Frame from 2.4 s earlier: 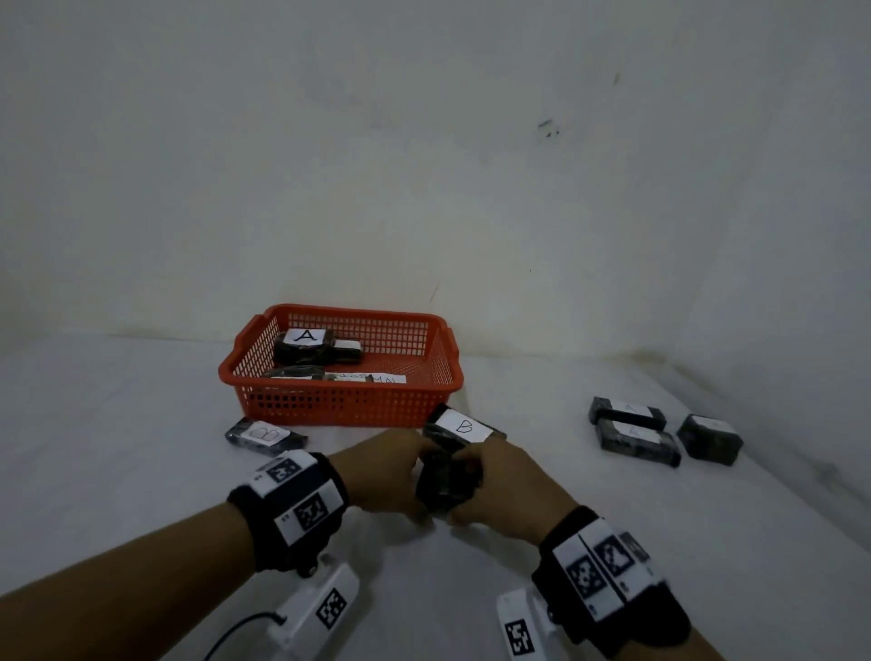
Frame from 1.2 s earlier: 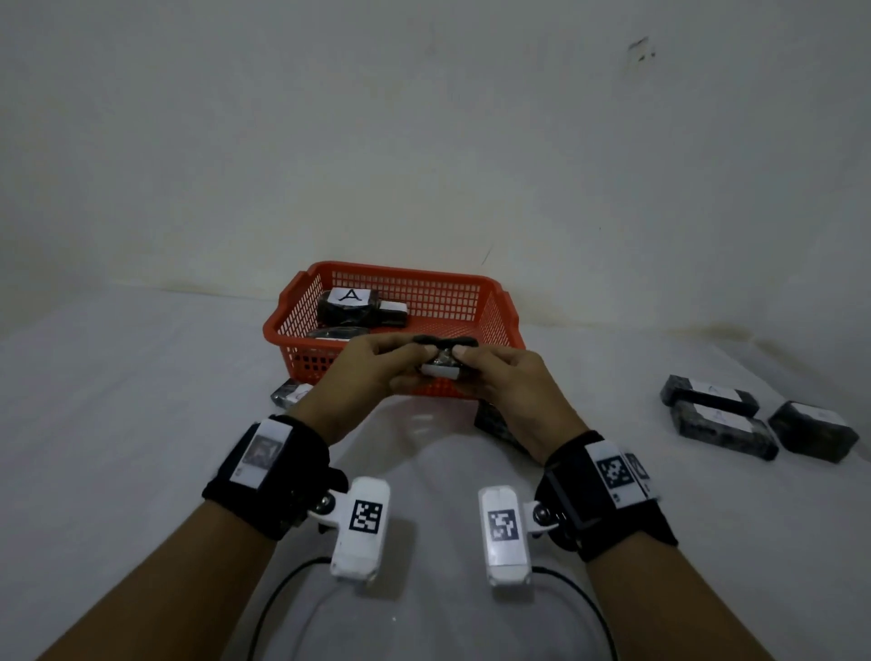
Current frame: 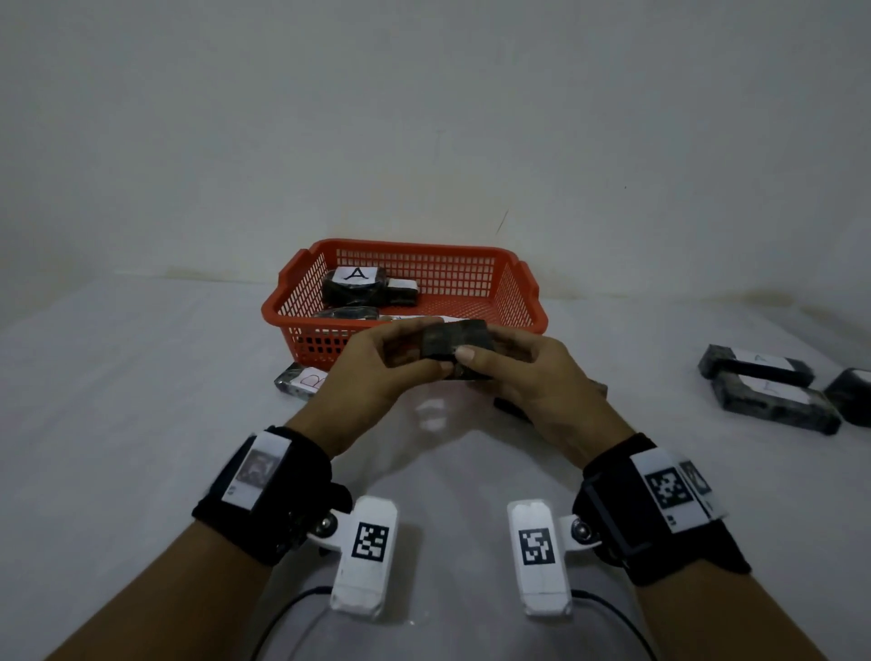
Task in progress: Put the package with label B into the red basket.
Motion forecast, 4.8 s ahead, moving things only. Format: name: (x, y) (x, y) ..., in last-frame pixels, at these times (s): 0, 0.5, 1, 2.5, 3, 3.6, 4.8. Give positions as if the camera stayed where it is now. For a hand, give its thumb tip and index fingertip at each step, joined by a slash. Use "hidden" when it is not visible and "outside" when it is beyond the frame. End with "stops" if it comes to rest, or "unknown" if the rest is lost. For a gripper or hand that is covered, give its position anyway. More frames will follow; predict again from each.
small square black package labeled B: (456, 348) (454, 363) (457, 354) (461, 352) (458, 368) (463, 343) (460, 350)
left hand: (444, 364)/(444, 321) (436, 352)/(449, 326) (440, 357)/(450, 322) (447, 388)/(447, 312) (439, 354)/(446, 327) (429, 350)/(433, 320) (443, 382)/(441, 317)
right hand: (464, 348)/(460, 331) (463, 354)/(464, 329) (467, 359)/(467, 332) (476, 341)/(464, 331) (469, 354)/(467, 328) (499, 320)/(472, 325) (477, 352)/(462, 335)

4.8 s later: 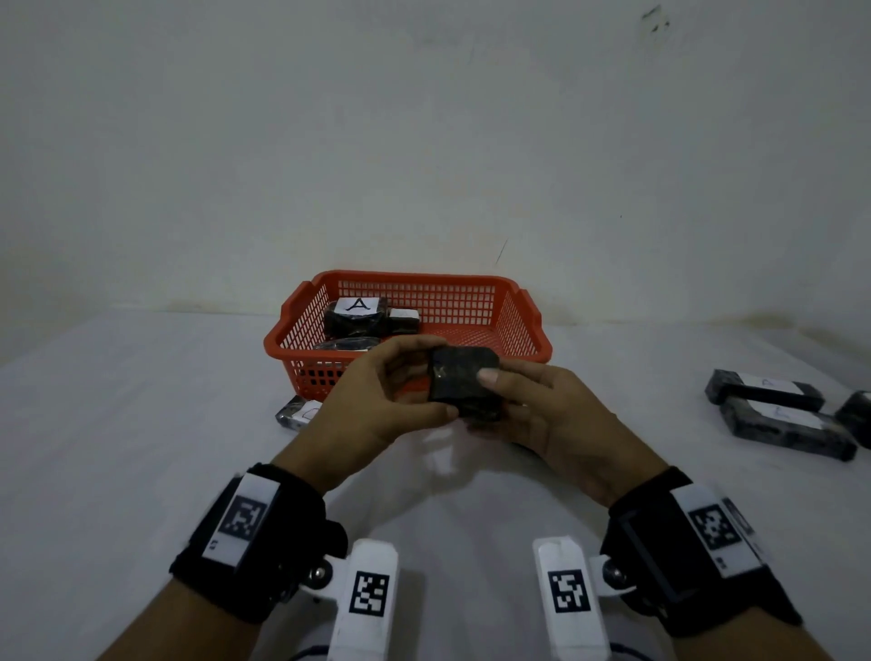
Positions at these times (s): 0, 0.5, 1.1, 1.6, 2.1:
small square black package labeled B: (464, 380) (469, 386) (465, 376) (471, 398) (478, 377)
left hand: (448, 413)/(444, 347) (448, 401)/(451, 362) (455, 398)/(450, 336) (441, 404)/(455, 338) (453, 371)/(452, 347)
right hand: (482, 382)/(465, 365) (484, 373)/(464, 362) (480, 396)/(482, 344) (486, 379)/(491, 374) (475, 369)/(480, 348)

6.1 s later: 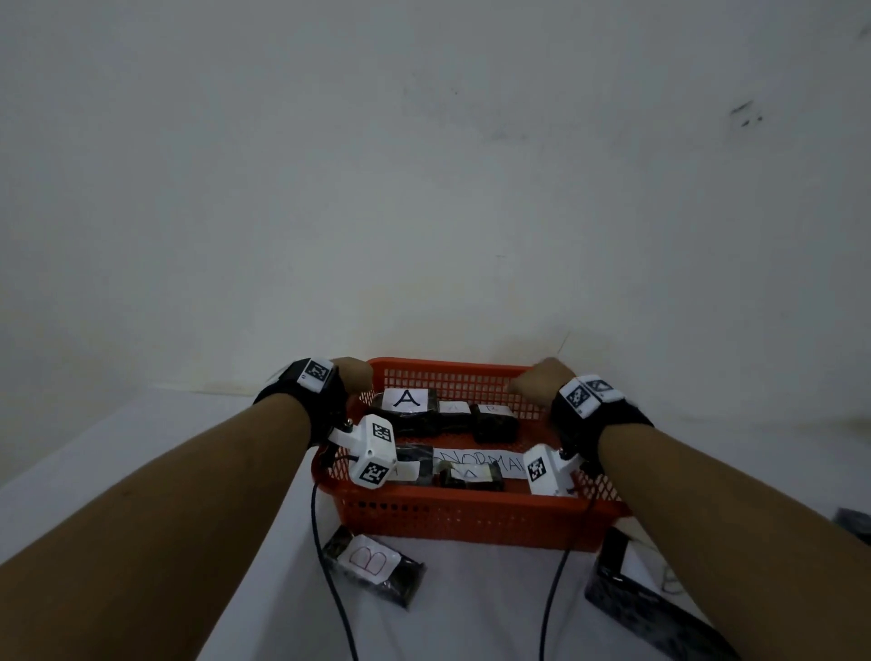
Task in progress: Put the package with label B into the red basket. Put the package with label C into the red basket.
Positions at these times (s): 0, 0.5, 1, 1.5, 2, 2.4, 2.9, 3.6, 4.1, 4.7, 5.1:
slim package with red B label: (373, 566) (373, 566) (375, 569) (370, 567) (452, 527) (506, 534) (509, 563) (513, 571) (508, 576) (502, 547) (507, 545)
left hand: (364, 390)/(369, 399) (376, 359)/(374, 372) (341, 596)/(352, 560) (356, 600)/(359, 554) (433, 549)/(432, 500) (484, 545)/(485, 500) (479, 592)/(493, 520) (495, 554)/(501, 508) (490, 551)/(501, 511) (485, 545)/(467, 481) (477, 538)/(487, 518)
right hand: (505, 389)/(522, 398) (434, 355)/(439, 353) (372, 598)/(396, 567) (373, 602)/(382, 574) (468, 555)/(468, 502) (518, 554)/(512, 512) (529, 552)/(517, 539) (518, 557)/(509, 541) (513, 558)/(502, 536) (518, 547)/(513, 530) (526, 542)/(522, 519)

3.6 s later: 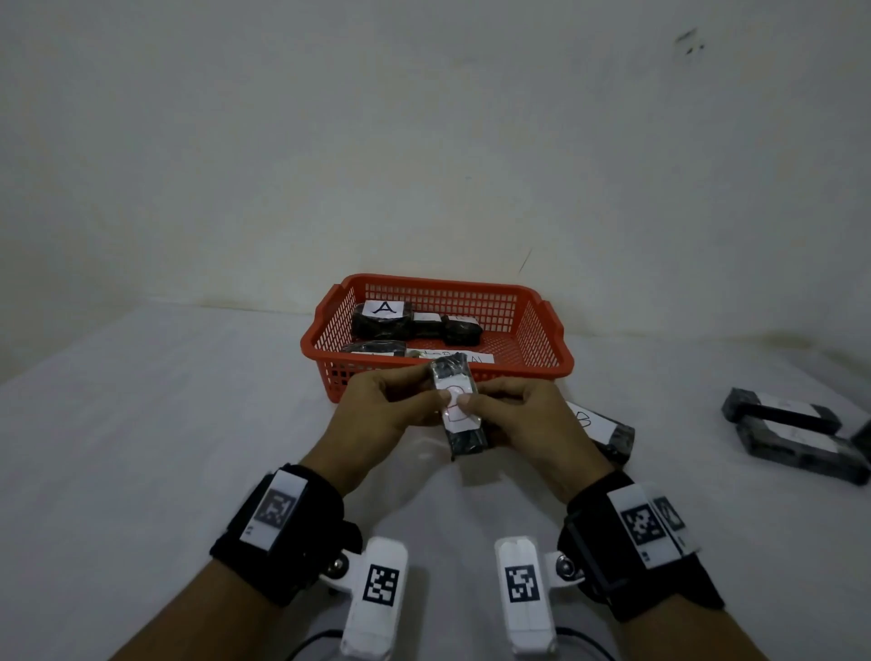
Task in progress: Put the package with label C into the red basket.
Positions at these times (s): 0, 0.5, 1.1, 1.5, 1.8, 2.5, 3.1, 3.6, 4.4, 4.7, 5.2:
slim package with red B label: (459, 405) (454, 407) (452, 389) (456, 389) stops
left hand: (444, 389)/(452, 361) (441, 387)/(450, 361) (437, 384)/(426, 342) (432, 383)/(441, 370) (436, 389)/(441, 372) (442, 394)/(443, 363) (431, 380)/(439, 359) (437, 388)/(443, 357) (437, 384)/(451, 363) (454, 380)/(468, 366) (457, 401)/(470, 365)
right hand: (462, 395)/(458, 388) (457, 392)/(452, 383) (463, 389)/(462, 382) (470, 386)/(469, 374) (470, 390)/(472, 377) (470, 388)/(474, 365) (478, 385)/(476, 368) (480, 376)/(470, 376) (474, 383)/(458, 371) (482, 389)/(458, 371) (470, 406)/(461, 369)

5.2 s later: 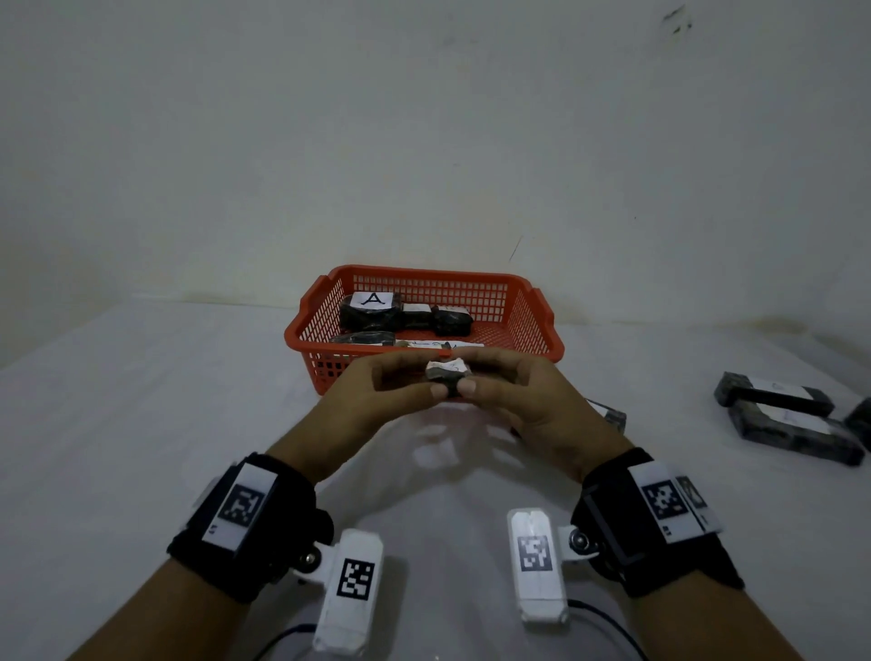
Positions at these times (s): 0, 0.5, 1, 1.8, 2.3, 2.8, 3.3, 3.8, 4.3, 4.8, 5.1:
slim package with red B label: (448, 376) (453, 382) (442, 367) (437, 370) (488, 330) (467, 325) (465, 346) stops
left hand: (443, 386)/(456, 350) (452, 376)/(433, 316) (425, 370)/(430, 334) (429, 350)/(447, 365) (387, 274)/(399, 299) (330, 288)/(323, 306) (320, 304)/(315, 307) (320, 307)/(309, 307) (319, 314)/(311, 321) (327, 291)/(321, 313) (362, 256)/(365, 244)
right hand: (455, 391)/(448, 355) (456, 377)/(457, 354) (450, 347)/(438, 363) (444, 383)/(433, 363) (494, 324)/(494, 318) (472, 335)/(481, 331) (469, 350)/(484, 347) (469, 357)/(484, 350) (465, 353)/(485, 351) (510, 298)/(508, 295) (580, 303)/(582, 289)

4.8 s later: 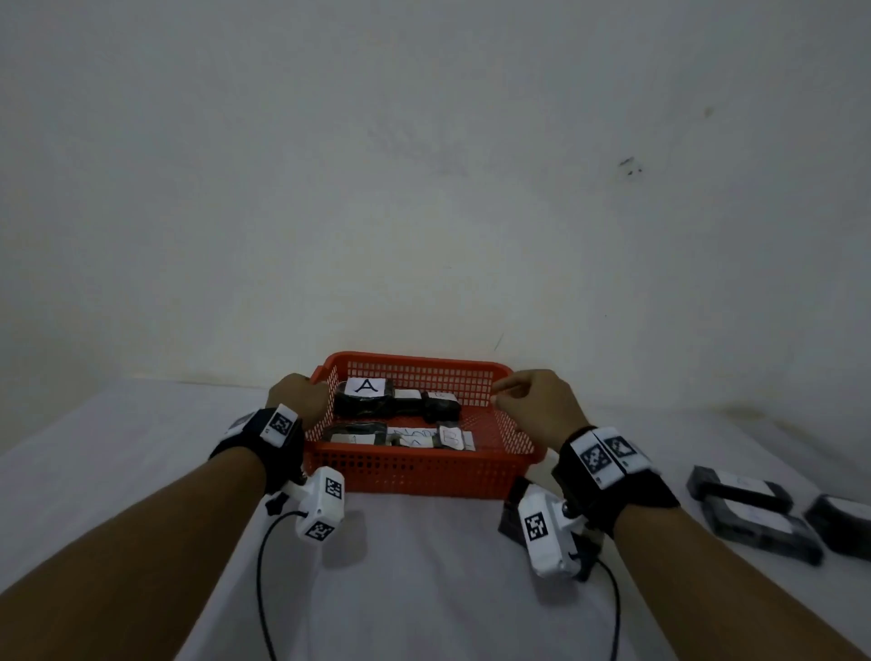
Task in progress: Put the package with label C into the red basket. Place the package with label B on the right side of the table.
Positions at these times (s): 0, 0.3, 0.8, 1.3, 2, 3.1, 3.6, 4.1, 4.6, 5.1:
large black package labeled B: (544, 525) (544, 525) (573, 536) (575, 530) (475, 472) (503, 488) (506, 492) (490, 490) stops
left hand: (323, 383)/(315, 402) (360, 360)/(363, 346) (557, 548)/(578, 488) (579, 548)/(572, 477) (472, 474)/(463, 437) (484, 508)/(477, 462) (504, 511)/(479, 442) (473, 483)/(476, 457) (485, 522)/(473, 444) (472, 483)/(479, 464)
right hand: (495, 397)/(494, 394) (559, 413)/(560, 399) (572, 556)/(581, 496) (598, 539)/(591, 504) (495, 490)/(495, 459) (514, 493)/(516, 460) (524, 489)/(509, 462) (516, 498)/(502, 468) (529, 476)/(508, 471) (521, 487)/(504, 471)

